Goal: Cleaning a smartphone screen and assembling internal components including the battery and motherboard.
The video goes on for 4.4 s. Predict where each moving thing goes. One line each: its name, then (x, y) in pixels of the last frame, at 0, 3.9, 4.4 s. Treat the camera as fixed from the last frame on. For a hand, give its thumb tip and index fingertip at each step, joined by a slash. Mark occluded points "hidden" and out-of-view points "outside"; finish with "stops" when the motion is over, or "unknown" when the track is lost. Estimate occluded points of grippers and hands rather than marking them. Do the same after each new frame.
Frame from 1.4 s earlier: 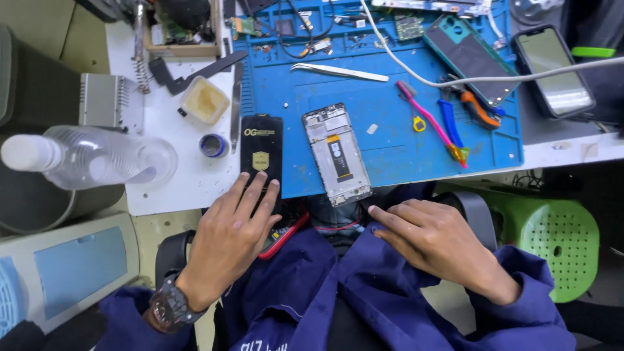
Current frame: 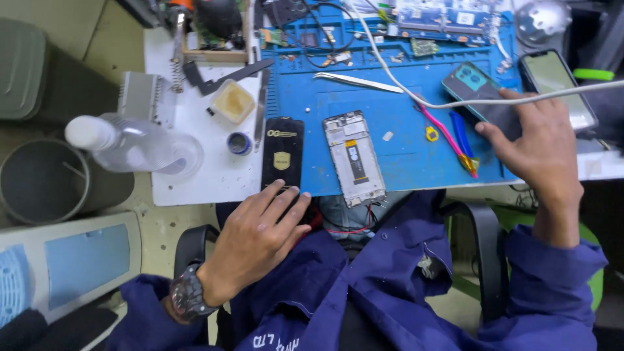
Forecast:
grey phone battery: hidden (484, 27) (370, 210)
left hand: (308, 226)/(306, 195) (300, 227)/(301, 202) (355, 217)/(363, 176)
right hand: (481, 125)/(505, 90) (488, 75)/(485, 52) (399, 189)/(379, 211)

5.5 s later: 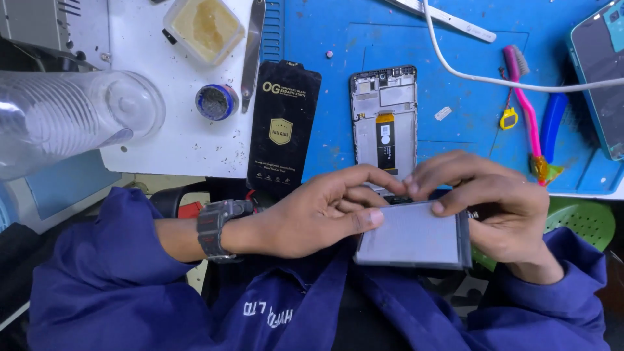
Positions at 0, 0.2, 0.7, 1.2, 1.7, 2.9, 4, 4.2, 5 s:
grey phone battery: (413, 235) (415, 200) (413, 188) (408, 159) (404, 158) (395, 158) stops
left hand: (380, 213)/(406, 195) (374, 206)/(397, 183) (377, 213)/(387, 186) (374, 181)/(387, 119) (370, 150)/(388, 129) (371, 199)/(383, 125) (369, 195)/(383, 124) (373, 205)/(382, 122) (375, 158)/(381, 145)
right hand: (442, 208)/(437, 205) (441, 201)/(444, 185) (432, 194)/(439, 169) (425, 159)/(439, 134) (417, 159)/(426, 134) (417, 144)/(431, 121) stops

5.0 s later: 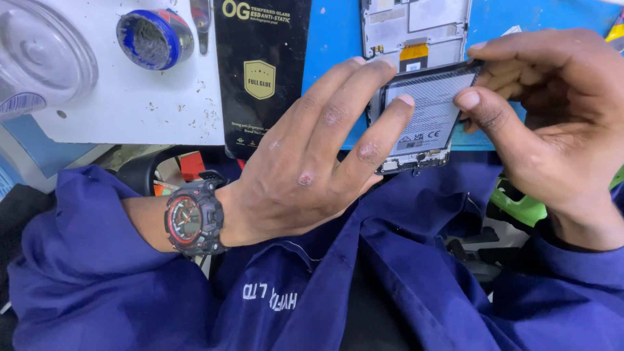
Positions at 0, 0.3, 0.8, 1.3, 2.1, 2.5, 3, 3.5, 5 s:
open smartphone frame: (412, 76) (412, 76) (412, 76) (412, 76) (412, 76) (425, 73) (422, 71) (435, 79) (453, 139)
grey phone battery: (424, 111) (424, 111) (422, 103) (422, 93) (421, 83) (421, 85) (420, 94) (445, 119) (444, 183)
left hand: (392, 120)/(403, 100) (388, 118)/(400, 104) (395, 111)/(393, 111) (392, 101)/(394, 91) (393, 116)/(395, 87) (386, 141)/(392, 93) (396, 146)/(398, 106) (415, 215)/(419, 178) (416, 202)/(424, 153)
right hand: (460, 89)/(485, 50) (455, 85)/(471, 46) (455, 75)/(475, 35) (454, 74)/(474, 34) (450, 98)/(461, 78) (431, 127)/(429, 105) (452, 149)/(430, 120) (470, 202)/(448, 159) (471, 168)/(463, 129)

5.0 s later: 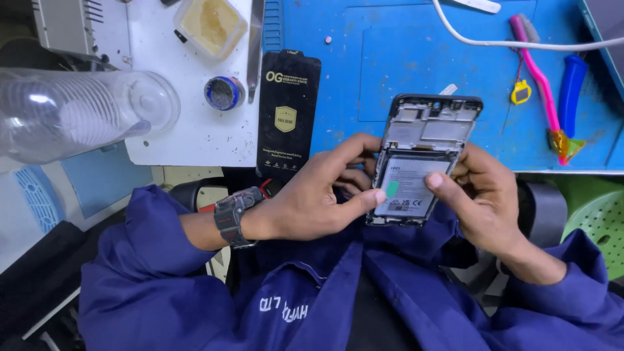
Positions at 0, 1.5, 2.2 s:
open smartphone frame: (421, 161) (403, 183) (418, 155)
grey phone battery: (411, 185) (394, 204) (398, 170)
left hand: (386, 190)/(391, 158) (386, 182)/(403, 162) (370, 172)/(392, 134)
right hand: (434, 178)/(427, 153) (418, 192)/(410, 157) (483, 158)/(485, 112)

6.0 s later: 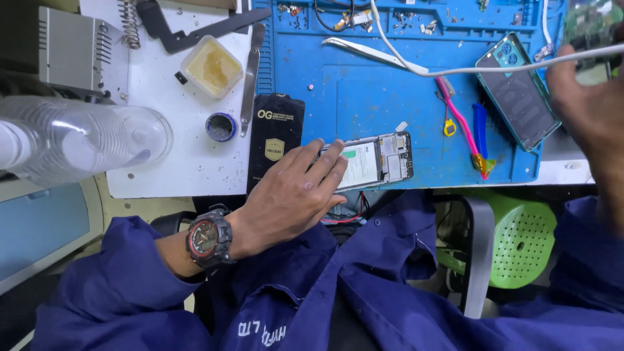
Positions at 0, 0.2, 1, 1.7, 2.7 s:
green motherboard: (593, 34) (554, 136) (424, 189) (421, 201) (410, 223)
left hand: (346, 197)/(342, 159) (348, 199)/(347, 158) (426, 211)/(464, 176) (407, 205)/(445, 161) (404, 242)/(436, 190)
right hand: (563, 44)/(610, 9) (535, 161)/(577, 106) (416, 199)/(433, 176) (445, 199)/(451, 168) (411, 237)/(420, 201)

